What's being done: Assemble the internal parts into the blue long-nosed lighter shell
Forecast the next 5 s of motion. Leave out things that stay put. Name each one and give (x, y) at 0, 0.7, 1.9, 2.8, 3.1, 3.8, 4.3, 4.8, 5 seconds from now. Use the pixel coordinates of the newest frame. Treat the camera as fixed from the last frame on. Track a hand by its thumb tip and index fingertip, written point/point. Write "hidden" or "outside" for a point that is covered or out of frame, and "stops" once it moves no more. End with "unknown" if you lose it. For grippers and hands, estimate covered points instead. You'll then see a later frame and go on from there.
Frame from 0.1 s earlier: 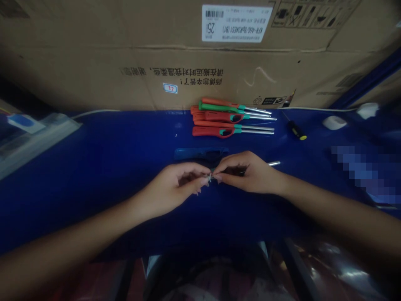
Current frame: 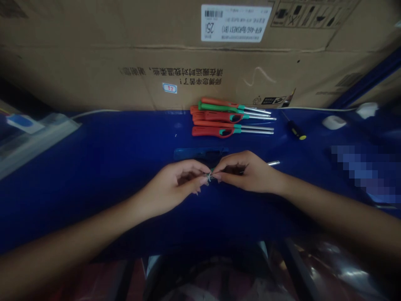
left hand: (211, 179)/(212, 174) (210, 181)/(209, 172) (212, 178)/(210, 170) (209, 174)/(207, 165) (210, 175)/(208, 166) (211, 172)/(206, 163) (211, 173)/(206, 163) (209, 172)/(206, 163) (207, 173)/(205, 171)
right hand: (215, 179)/(213, 180) (213, 181)/(212, 183) (212, 180)/(214, 183) (214, 173)/(213, 175) (212, 175)/(213, 176) (212, 171)/(212, 175) (213, 173)/(212, 172) (212, 172)/(210, 172) (215, 166)/(209, 164)

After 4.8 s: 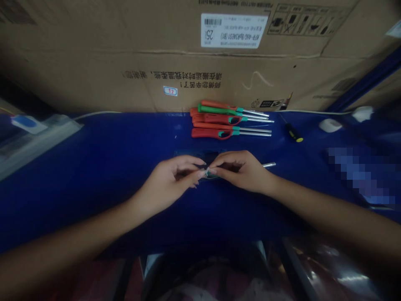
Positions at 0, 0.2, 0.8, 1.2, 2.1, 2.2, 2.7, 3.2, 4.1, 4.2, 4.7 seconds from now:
small lighter gas tank with valve: (206, 172) (204, 174) (205, 178) (202, 179) (201, 177) (200, 178) (200, 178) (199, 177) (200, 178) (200, 177) (199, 171)
left hand: (208, 173)/(206, 164) (206, 174)/(204, 172) (203, 179)/(206, 178) (200, 182)/(202, 177) (196, 181)/(200, 180) (196, 183)/(200, 180) (195, 182)/(199, 182) (195, 181)/(200, 180) (200, 183)/(208, 174) (198, 182)/(211, 173) (197, 182)/(213, 178)
right hand: (211, 173)/(209, 173) (214, 167)/(208, 165) (215, 164)/(209, 164) (216, 165)/(210, 164) (219, 185)/(206, 175) (218, 185)/(206, 176) (213, 182)/(207, 178) (217, 180)/(206, 172) (224, 174)/(219, 174) (224, 175)/(220, 175) (223, 177)/(220, 178)

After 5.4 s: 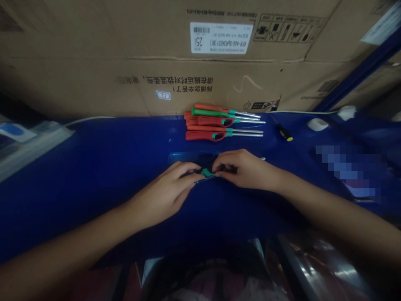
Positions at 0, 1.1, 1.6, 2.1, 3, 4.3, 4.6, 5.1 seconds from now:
blue lighter shell cover: (194, 158) (194, 158) (204, 153) (203, 160) (200, 170) (198, 173) (198, 174) (200, 171)
small lighter gas tank with valve: (194, 173) (195, 175) (198, 180) (194, 179) hidden hidden hidden hidden
left hand: (192, 185)/(207, 178) (191, 184)/(209, 180) (193, 181)/(208, 173) (190, 171)/(199, 157) (194, 179)/(199, 165) (192, 180)/(196, 171) (189, 181)/(194, 171) (191, 178)/(193, 169)
right hand: (219, 174)/(213, 175) (220, 175)/(211, 174) (220, 158)/(218, 158) (220, 158)/(213, 151) (220, 176)/(207, 161) (213, 179)/(204, 167) (211, 180)/(205, 167) (213, 177)/(212, 170)

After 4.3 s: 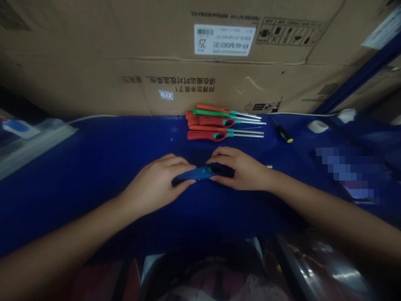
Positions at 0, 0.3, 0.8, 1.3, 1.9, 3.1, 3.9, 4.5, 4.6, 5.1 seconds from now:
blue long-nosed lighter body: (209, 175) (208, 176) (208, 172) (209, 163) (210, 172) (206, 169) (200, 156) (205, 164) (205, 166) (205, 173)
blue lighter shell cover: (199, 172) (199, 173) (201, 170) (202, 160) (200, 172) (193, 169) (186, 159) (191, 167) (191, 168) (193, 174)
left hand: (193, 179)/(197, 170) (190, 180)/(195, 170) (192, 177)/(194, 168) (188, 168)/(191, 160) (196, 182)/(197, 169) (189, 179)/(188, 173) (185, 169)/(183, 164) (194, 175)/(177, 184) (194, 178)/(180, 185) (192, 181)/(187, 182)
right hand: (213, 178)/(205, 166) (211, 179)/(206, 166) (214, 176)/(213, 169) (219, 164)/(221, 158) (220, 163)/(222, 170) (215, 173)/(217, 167) (229, 155)/(223, 151) (224, 164)/(218, 163) (226, 165)/(218, 165) (219, 174)/(217, 179)

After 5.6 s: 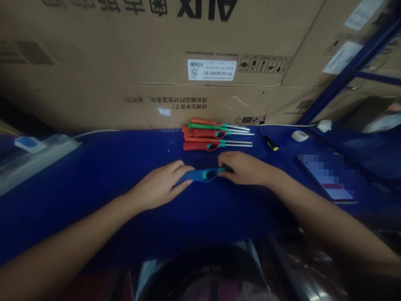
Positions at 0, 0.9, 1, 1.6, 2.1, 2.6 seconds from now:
blue long-nosed lighter body: (207, 175) (218, 182) (218, 184) (209, 186) (213, 185) (219, 185)
blue lighter shell cover: (197, 175) (207, 184) (207, 185) (202, 187) (205, 186) (210, 186)
black and yellow screwdriver: (269, 142) (273, 124) (264, 116) (183, 152) (186, 140) (210, 141)
left hand: (190, 181)/(194, 171) (190, 194)/(196, 186) (192, 196)/(197, 189) (193, 197)/(199, 189) (196, 198)/(200, 187) (198, 191)/(197, 176)
right hand: (221, 174)/(223, 171) (267, 128)/(268, 127) (263, 115)/(263, 113) (186, 154)/(182, 148) (194, 137)/(195, 136) (228, 121)/(220, 136)

